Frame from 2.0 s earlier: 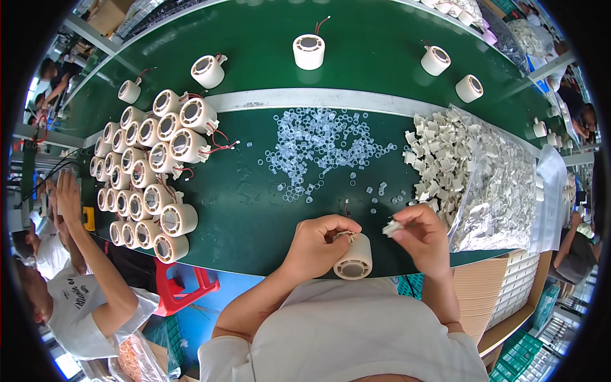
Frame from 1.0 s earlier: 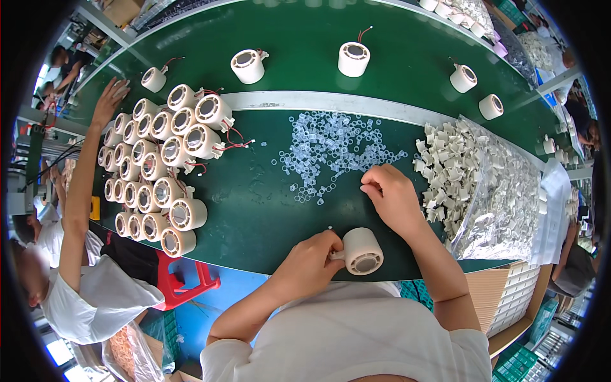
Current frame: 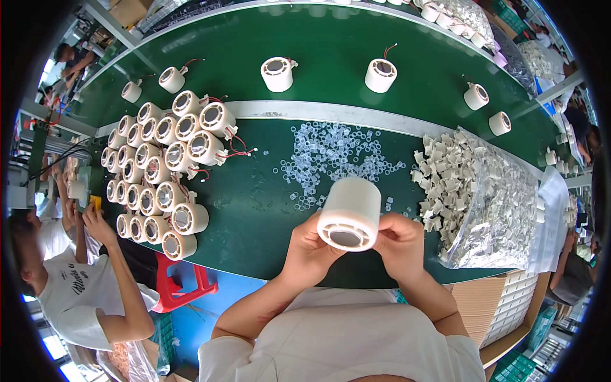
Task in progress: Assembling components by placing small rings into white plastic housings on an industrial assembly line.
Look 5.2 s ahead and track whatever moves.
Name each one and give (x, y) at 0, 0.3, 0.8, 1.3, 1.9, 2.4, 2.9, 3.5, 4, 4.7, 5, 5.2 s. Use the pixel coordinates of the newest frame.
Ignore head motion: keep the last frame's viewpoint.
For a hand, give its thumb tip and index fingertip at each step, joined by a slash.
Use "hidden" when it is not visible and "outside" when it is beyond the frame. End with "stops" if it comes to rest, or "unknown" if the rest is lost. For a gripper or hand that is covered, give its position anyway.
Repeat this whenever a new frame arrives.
white cylindrical housing with wires: (349, 214) (401, 232) (481, 104) stops
white cylindrical housing with wires: (476, 96) (476, 96) (478, 104) (476, 109) (368, 271) (362, 267) (362, 275) (358, 267) (359, 268) (366, 254) (368, 260) (360, 225)
small white plastic cover: hidden hidden hidden hidden hidden hidden hidden (389, 237) (356, 246) hidden hidden hidden
small clear plastic ring: hidden hidden hidden hidden hidden hidden hidden hidden hidden hidden (373, 183) (386, 194)
left hand: (351, 243)/(352, 221) (354, 245)/(363, 221) (285, 239)/(287, 225) (326, 230)/(331, 220) (359, 244)/(360, 229) (360, 249)/(363, 237) (360, 258)/(371, 253) (350, 250)/(361, 244) (343, 250)/(360, 239) (341, 260)/(345, 254) (338, 264)/(347, 252) (350, 248)/(353, 230)
right hand: (360, 239)/(363, 223) (375, 235)/(364, 217) (474, 92)/(473, 76) (466, 118)/(480, 93) (370, 245)/(371, 227) (376, 239)/(373, 241) (387, 230)/(389, 231) (390, 239)/(393, 233) (368, 248)/(361, 239) (383, 179)/(383, 177) (384, 182)/(382, 180) (387, 195)/(390, 192)

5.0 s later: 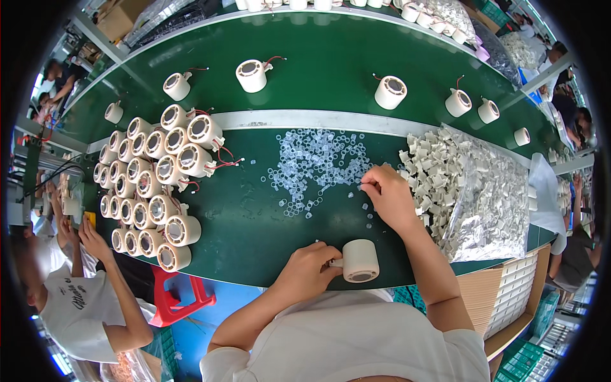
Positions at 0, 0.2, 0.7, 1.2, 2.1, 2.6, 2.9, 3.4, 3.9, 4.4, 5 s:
white cylindrical housing with wires: (360, 261) (348, 225) (340, 212) (421, 127) (476, 105) stops
white cylindrical housing with wires: (458, 103) (458, 103) (458, 103) (458, 103) (461, 137) (361, 269) (357, 269) (352, 266) (348, 265) (348, 267) (354, 250)
small white plastic cover: hidden hidden hidden hidden hidden hidden hidden hidden (420, 218) (349, 247) hidden
small clear plastic ring: (361, 185) (374, 194) hidden hidden hidden hidden hidden hidden hidden hidden hidden
left hand: (331, 267)/(339, 255) (341, 250)/(343, 232) (344, 241)/(342, 224) (347, 240)/(348, 213) (332, 234)/(333, 216) (349, 244)/(346, 234) (356, 250)/(356, 240) (351, 253)/(360, 246) (340, 252)/(351, 243) (340, 252)/(354, 241) (333, 262)/(338, 252)
right hand: (372, 183)/(370, 181) (375, 196)/(378, 192) (356, 242)/(357, 229) (402, 141)/(416, 107) (439, 154)/(456, 122) (362, 246)/(360, 225) (359, 240)/(356, 235) (370, 230)/(375, 225) (419, 223)/(423, 216) (362, 249)/(356, 243) (370, 186)/(369, 184)

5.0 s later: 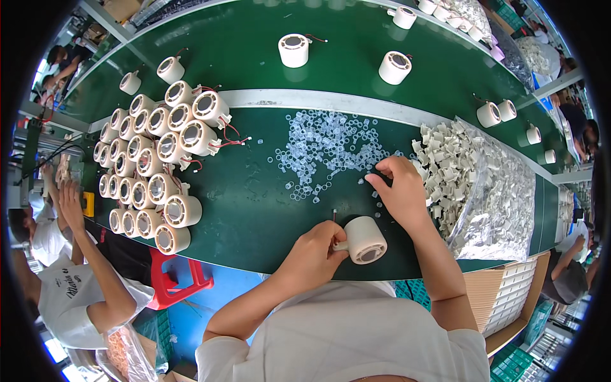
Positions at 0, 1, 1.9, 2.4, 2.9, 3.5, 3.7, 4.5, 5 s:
white cylindrical housing with wires: (365, 240) (358, 206) (517, 110) stops
white cylindrical housing with wires: (489, 115) (489, 115) (498, 125) (491, 125) (389, 250) (381, 260) (372, 256) stops
small white plastic cover: hidden hidden hidden hidden hidden hidden hidden (424, 203) (376, 236)
left hand: (338, 251)/(344, 240) (356, 235)/(356, 215) (285, 234)/(283, 214) (345, 222)/(350, 208) (356, 231)/(356, 207) (364, 242)/(369, 228) (361, 238)/(364, 229) (355, 241)/(364, 235) (353, 242)/(366, 235)
right hand: (380, 174)/(379, 172) (362, 237)/(368, 221) (497, 102)/(505, 93) (476, 140)/(493, 113) (370, 257)/(378, 225) (374, 226)/(373, 224) (381, 230)/(379, 229) (428, 211)/(424, 200) (382, 235)/(385, 226)

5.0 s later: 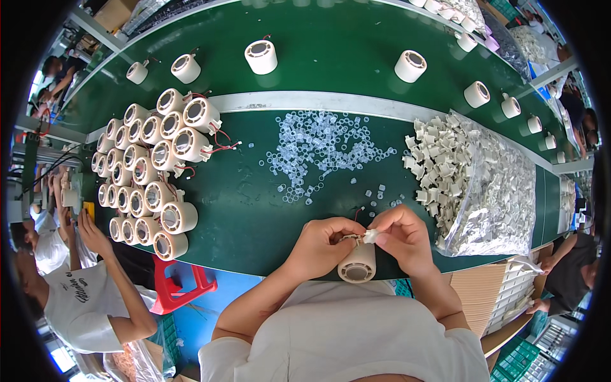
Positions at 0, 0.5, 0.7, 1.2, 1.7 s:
white cylindrical housing with wires: (357, 263) (358, 260) (359, 259) (359, 260) (333, 192)
small white plastic cover: (370, 236) (356, 242) (354, 241) hidden hidden
small clear plastic ring: hidden hidden hidden (378, 160) (368, 221)
left hand: (348, 243)/(362, 235) (348, 238)/(363, 229) (347, 240)/(358, 231) (331, 263)/(336, 257) (342, 223)/(346, 205)
right hand: (377, 234)/(379, 225) (370, 238)/(359, 234) (368, 233)/(357, 231) (387, 163)/(385, 159) (374, 226)/(377, 215)

